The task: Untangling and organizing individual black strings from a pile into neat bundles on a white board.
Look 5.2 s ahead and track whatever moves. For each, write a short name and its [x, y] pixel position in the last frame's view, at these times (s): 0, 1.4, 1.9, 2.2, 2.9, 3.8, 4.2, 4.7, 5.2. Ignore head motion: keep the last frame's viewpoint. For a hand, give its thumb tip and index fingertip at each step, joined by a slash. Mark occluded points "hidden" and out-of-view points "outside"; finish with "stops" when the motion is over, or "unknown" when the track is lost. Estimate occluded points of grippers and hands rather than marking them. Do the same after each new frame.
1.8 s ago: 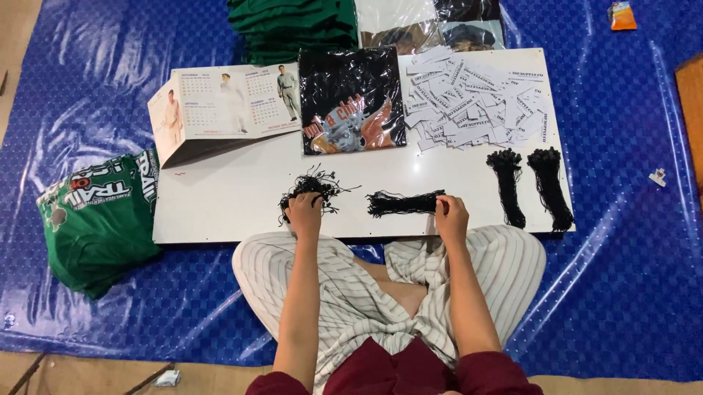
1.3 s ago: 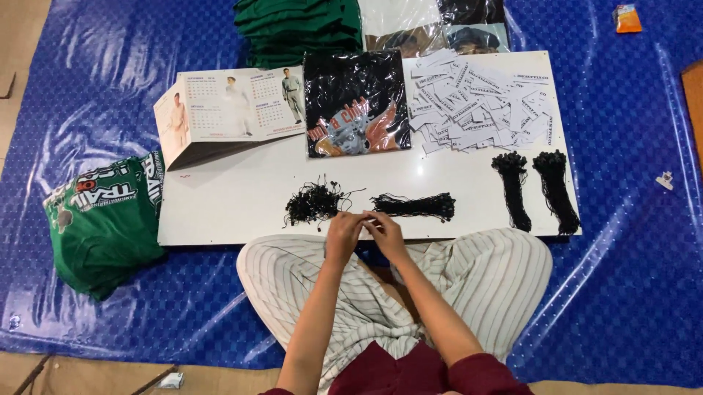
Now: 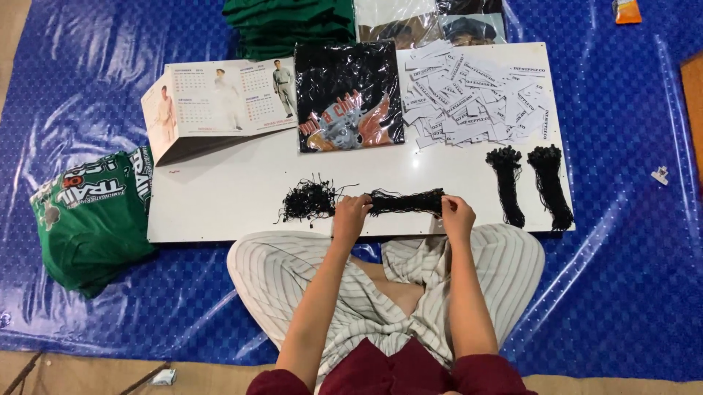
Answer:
tangled pile of black strings: [310, 201] [310, 201] [310, 201] [310, 201] [310, 201] [327, 202] stops
single black string: hidden hidden [372, 212] [390, 199] [406, 194] hidden hidden hidden hidden
left hand: [372, 205]/[370, 201] [332, 194]/[330, 191] [366, 217]/[365, 213] [352, 204]/[348, 204] [375, 199]/[371, 198] [331, 205]/[326, 200] [331, 205]/[326, 200] [337, 196]/[334, 192] [346, 196]/[341, 191]
right hand: [446, 199]/[444, 198] [425, 201]/[430, 193] [379, 211]/[378, 210] [428, 197]/[426, 195] [445, 193]/[446, 192] [439, 194]/[446, 191] [439, 194]/[446, 191] [438, 196]/[443, 192] [351, 199]/[350, 191]

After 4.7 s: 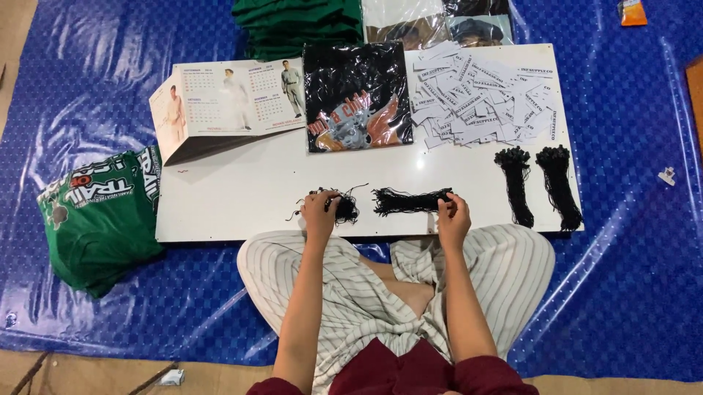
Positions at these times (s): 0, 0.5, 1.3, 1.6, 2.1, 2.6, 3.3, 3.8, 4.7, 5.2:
single black string: hidden [353, 197] [381, 198] [404, 196] [412, 201] hidden hidden hidden hidden hidden
single black string: hidden hidden hidden hidden hidden hidden [370, 214] [383, 216] [412, 199] hidden
left hand: [340, 200]/[337, 196] [349, 200]/[345, 194] [359, 204]/[361, 202] [369, 203]/[373, 199] [383, 206]/[379, 203] [342, 205]/[334, 199] [367, 216]/[367, 210] [378, 224]/[375, 216] [381, 206]/[378, 201] [348, 212]/[336, 198]
right hand: [440, 200]/[446, 196] [354, 203]/[353, 195] [416, 181]/[418, 179] [447, 190]/[445, 181] [445, 205]/[450, 203] [444, 202]/[449, 198] [371, 220]/[373, 206] [388, 213]/[388, 209] [448, 200]/[452, 196] [388, 207]/[387, 203]

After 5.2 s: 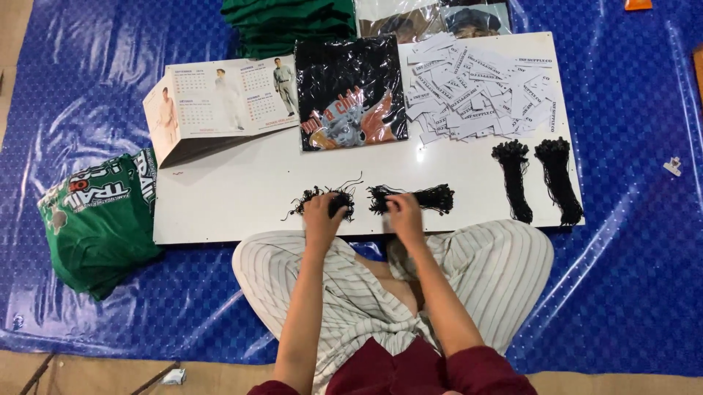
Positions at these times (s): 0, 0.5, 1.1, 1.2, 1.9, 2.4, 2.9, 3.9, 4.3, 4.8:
single black string: hidden [359, 203] [383, 197] [384, 197] [388, 198] hidden hidden hidden hidden hidden
single black string: hidden hidden hidden hidden hidden hidden [339, 199] [376, 192] [406, 197] hidden
left hand: [347, 209]/[335, 195] [360, 211]/[358, 202] [351, 203]/[352, 201] [352, 204]/[350, 202] [353, 205]/[349, 202] [334, 187]/[337, 185] [334, 186]/[337, 185] [358, 192]/[356, 189] [381, 204]/[379, 201] [362, 216]/[347, 192]
right hand: [388, 204]/[386, 199] [361, 207]/[361, 203] [420, 194]/[415, 188] [421, 196]/[416, 190] [428, 196]/[422, 193] [389, 208]/[386, 205] [341, 212]/[339, 209] [397, 200]/[393, 196] [437, 194]/[433, 193] [442, 194]/[442, 189]

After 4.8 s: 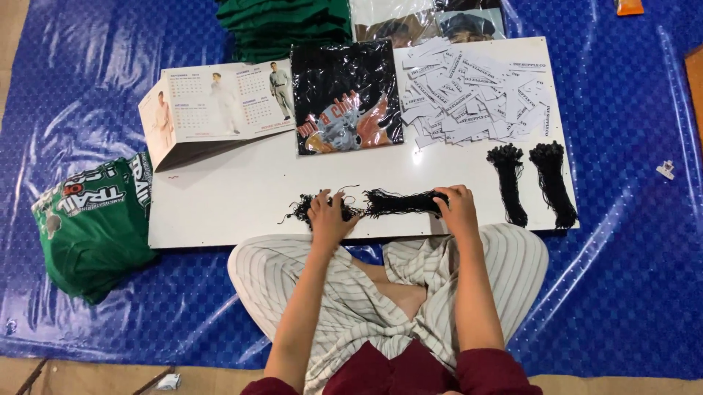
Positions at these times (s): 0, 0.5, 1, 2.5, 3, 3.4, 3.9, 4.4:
single black string: hidden hidden hidden [369, 199] [397, 199] [405, 197] hidden hidden
left hand: [358, 219]/[342, 195] [320, 206]/[324, 195] [311, 194]/[301, 190] [351, 205]/[349, 202] [358, 204]/[359, 202] [372, 208]/[372, 202] [331, 205]/[327, 197] [334, 208]/[330, 200]
right hand: [436, 197]/[436, 192] [366, 212]/[364, 206] [361, 209]/[355, 198] [390, 190]/[390, 190] [436, 193]/[436, 192] [443, 195]/[444, 195] [391, 201]/[395, 196] [339, 205]/[342, 202]

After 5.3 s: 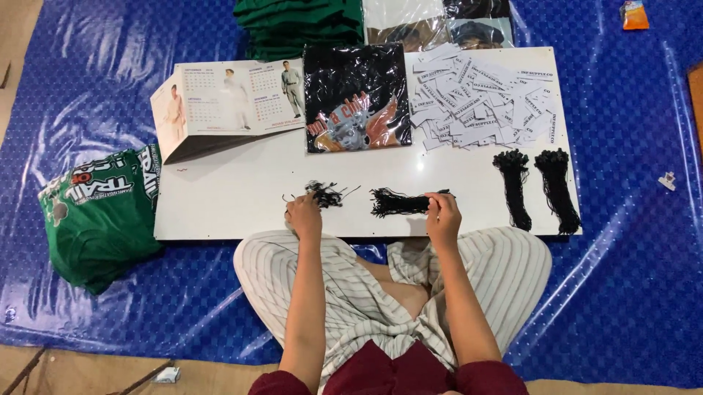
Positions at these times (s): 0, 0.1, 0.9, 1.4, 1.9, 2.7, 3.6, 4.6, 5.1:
left hand: [317, 202]/[315, 195] [313, 200]/[310, 188] [367, 210]/[369, 208] [376, 204]/[376, 199] [328, 208]/[331, 203] [377, 224]/[375, 215] [331, 201]/[328, 197] [379, 201]/[379, 199] [342, 195]/[336, 188]
right hand: [432, 198]/[422, 196] [426, 199]/[416, 196] [437, 201]/[436, 199] [444, 202]/[442, 199] [430, 203]/[429, 196] [381, 219]/[378, 216] [420, 206]/[419, 201] [446, 199]/[446, 198] [449, 195]/[449, 197]

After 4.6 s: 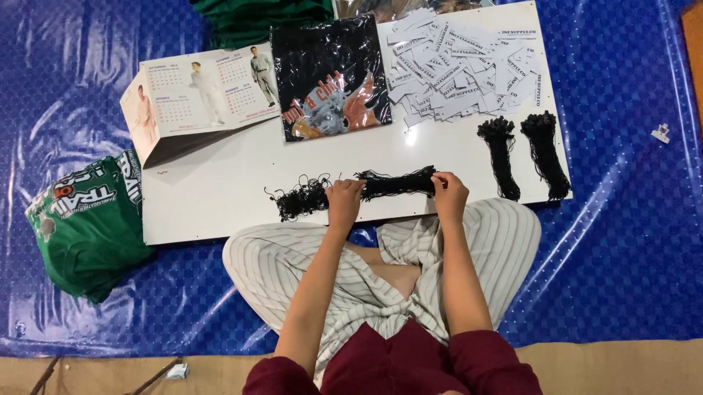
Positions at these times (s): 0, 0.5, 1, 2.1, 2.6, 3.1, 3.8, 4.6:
single black string: hidden hidden hidden [361, 192] [393, 184] hidden hidden hidden
left hand: [364, 185]/[365, 183] [325, 182]/[319, 176] [314, 186]/[310, 188] [345, 199]/[346, 195] [357, 191]/[356, 189] [339, 188]/[335, 181] [321, 201]/[321, 194] [291, 189]/[292, 186]
right hand: [434, 177]/[435, 175] [437, 173]/[437, 174] [433, 177]/[429, 174] [380, 180]/[378, 184] [432, 174]/[433, 176] [437, 174]/[442, 175] [362, 194]/[364, 189] [365, 195]/[363, 190]

